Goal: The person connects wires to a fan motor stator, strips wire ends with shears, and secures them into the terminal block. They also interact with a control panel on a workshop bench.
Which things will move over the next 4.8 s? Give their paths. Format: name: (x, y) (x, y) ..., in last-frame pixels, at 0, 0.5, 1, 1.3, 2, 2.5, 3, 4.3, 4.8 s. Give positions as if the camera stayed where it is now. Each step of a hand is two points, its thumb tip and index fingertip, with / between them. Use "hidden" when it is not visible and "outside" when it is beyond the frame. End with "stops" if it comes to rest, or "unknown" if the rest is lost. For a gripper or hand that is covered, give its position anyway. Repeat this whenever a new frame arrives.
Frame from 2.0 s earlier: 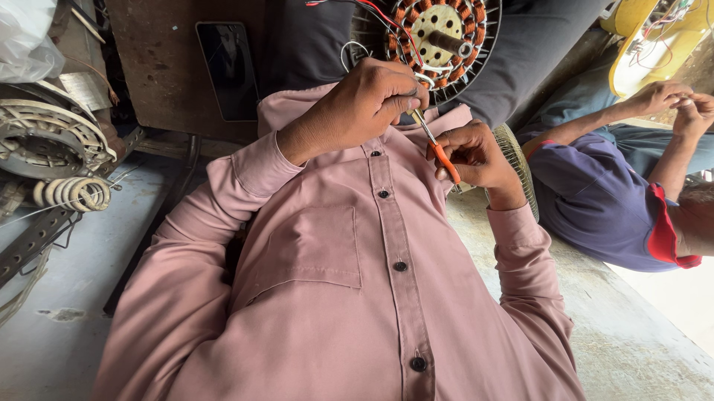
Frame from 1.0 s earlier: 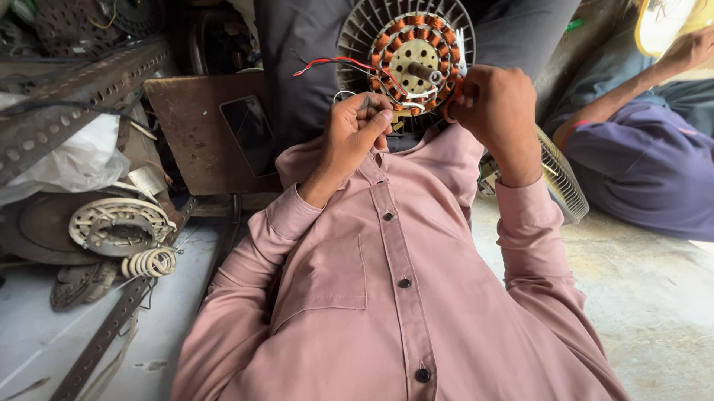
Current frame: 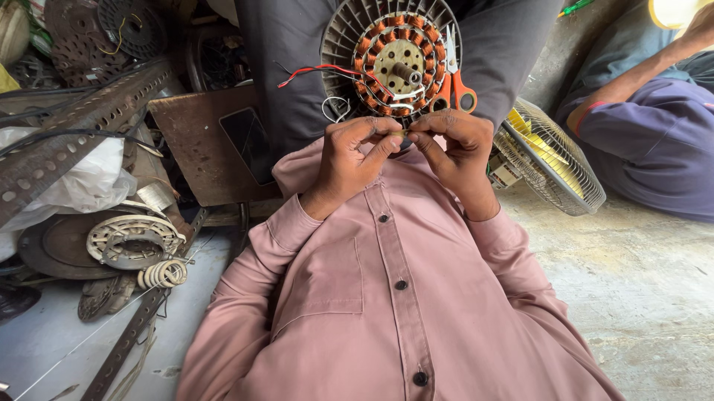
small yellow insulation sleeve: (403, 133) (403, 131) (374, 119) (378, 117) (382, 107) hidden hidden hidden hidden
left hand: (399, 136)/(397, 124) (395, 129)/(395, 125) (363, 117)/(357, 118) (364, 115)/(360, 120) (370, 105)/(366, 113) (389, 98)/(370, 115) (391, 97)/(384, 103) (395, 97)/(380, 110) (392, 106)/(376, 116)
right hand: (413, 131)/(417, 127) (416, 128)/(418, 126) (403, 112)/(404, 93) (402, 111)/(400, 94) (405, 105)/(412, 94) (405, 109)/(408, 96) (403, 107)/(411, 97) (407, 109)/(411, 96) (402, 113)/(406, 95)

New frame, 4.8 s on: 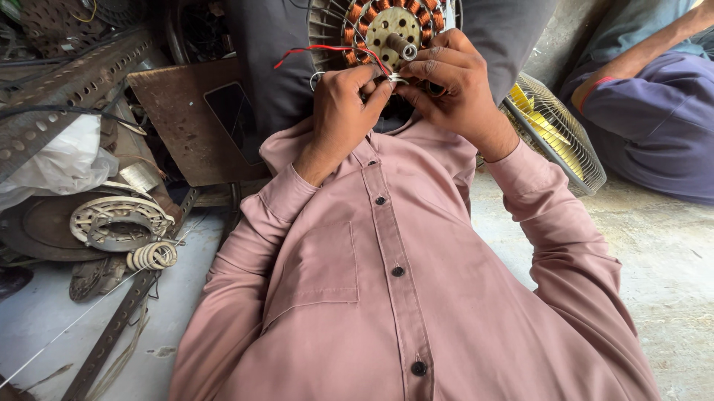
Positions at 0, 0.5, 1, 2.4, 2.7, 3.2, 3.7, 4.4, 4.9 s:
left hand: (391, 81)/(374, 92) (391, 79)/(366, 95) (387, 80)/(370, 92) (395, 73)/(383, 81) (396, 76)/(381, 85) (378, 107)/(361, 117) (399, 79)/(398, 71) (400, 82)/(406, 56) (402, 78)/(406, 73)
right hand: (401, 88)/(406, 68) (401, 88)/(405, 70) (408, 89)/(402, 69) (409, 81)/(401, 74) (407, 81)/(404, 68) (408, 80)/(403, 66) (409, 79)/(408, 66) (432, 69)/(430, 54) (424, 65)/(429, 54)

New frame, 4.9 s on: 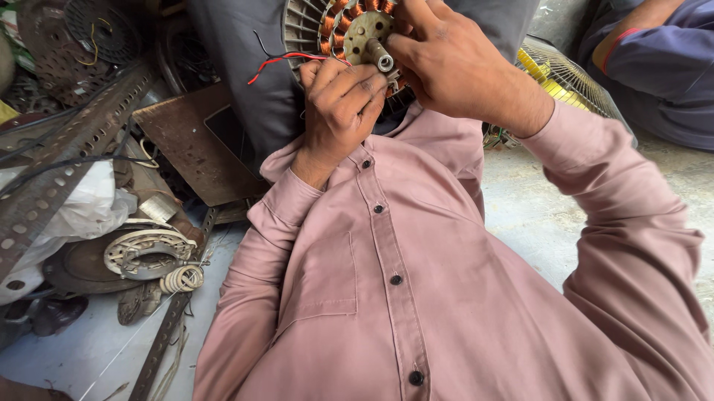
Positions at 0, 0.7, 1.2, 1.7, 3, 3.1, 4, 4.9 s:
left hand: (382, 85)/(383, 81) (383, 86)/(388, 66) (387, 86)/(393, 73) (386, 91)/(390, 76) (386, 83)/(386, 65) (389, 83)/(387, 71) (376, 79)/(378, 69) (379, 77)/(377, 56)
right hand: (402, 67)/(404, 57) (406, 68)/(398, 60) (407, 70)/(405, 61) (416, 76)/(404, 64) (429, 72)/(425, 55) (416, 82)/(408, 66) (402, 84)/(398, 79) (394, 78)/(390, 59)

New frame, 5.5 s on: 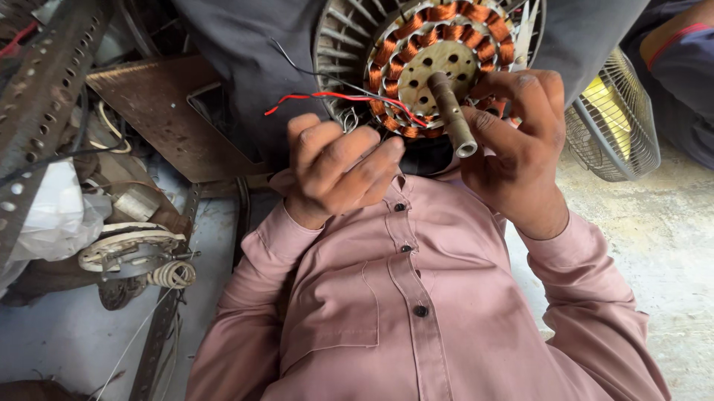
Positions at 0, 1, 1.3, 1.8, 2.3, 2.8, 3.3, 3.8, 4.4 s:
copper-wound fan stator with wires: (440, 76) (440, 83) (444, 86) (445, 86) (446, 86) (467, 87) (450, 110) (443, 110) (456, 101)
left hand: (390, 147)/(396, 140) (436, 132)/(439, 125) (448, 131)/(445, 127) (449, 137)/(452, 130) (448, 134)/(451, 128) (458, 131)/(460, 119) (452, 142)/(453, 123) (443, 135)/(453, 123) (453, 134)/(457, 118)
right hand: (459, 124)/(451, 101) (556, 120)/(565, 113) (547, 119)/(558, 113) (549, 124)/(561, 116) (539, 123)/(554, 117) (492, 145)/(506, 138) (488, 138)/(486, 128) (481, 136)/(478, 126) (485, 144)/(483, 132)

